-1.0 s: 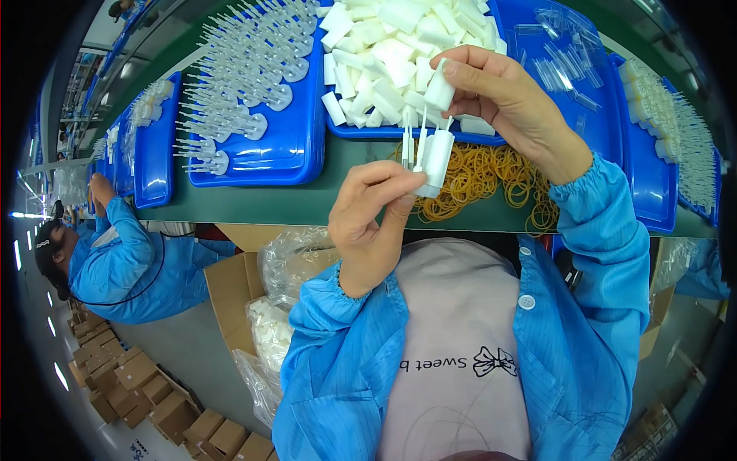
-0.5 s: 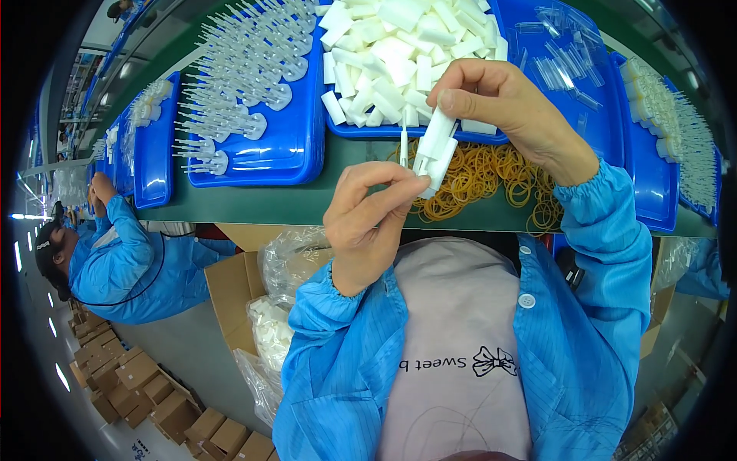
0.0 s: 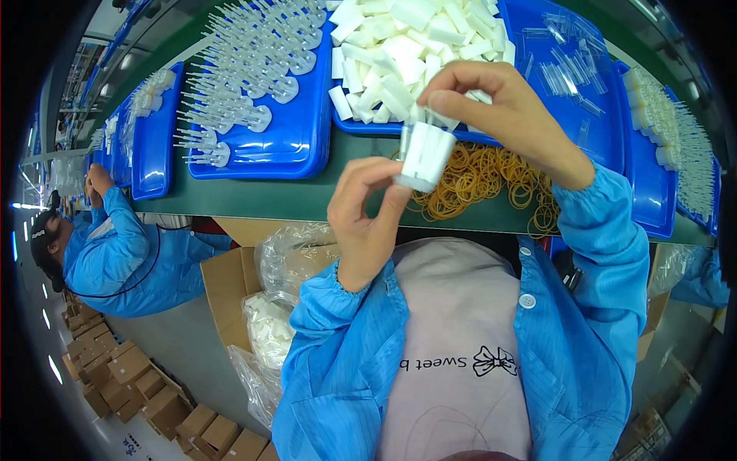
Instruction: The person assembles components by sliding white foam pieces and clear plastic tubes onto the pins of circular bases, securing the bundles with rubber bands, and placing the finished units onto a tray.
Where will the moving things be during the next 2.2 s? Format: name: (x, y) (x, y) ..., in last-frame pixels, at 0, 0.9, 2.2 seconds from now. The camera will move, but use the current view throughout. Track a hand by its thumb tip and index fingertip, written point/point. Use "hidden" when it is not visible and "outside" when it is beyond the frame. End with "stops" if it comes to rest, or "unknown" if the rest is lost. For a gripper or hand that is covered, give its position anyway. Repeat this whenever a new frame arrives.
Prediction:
white foam piece: hidden (429, 99) (415, 151)
left hand: (408, 186)/(398, 163) (402, 186)/(404, 165) (414, 189)/(409, 173)
right hand: (433, 112)/(438, 114) (442, 108)/(427, 90) (515, 87)/(509, 71)

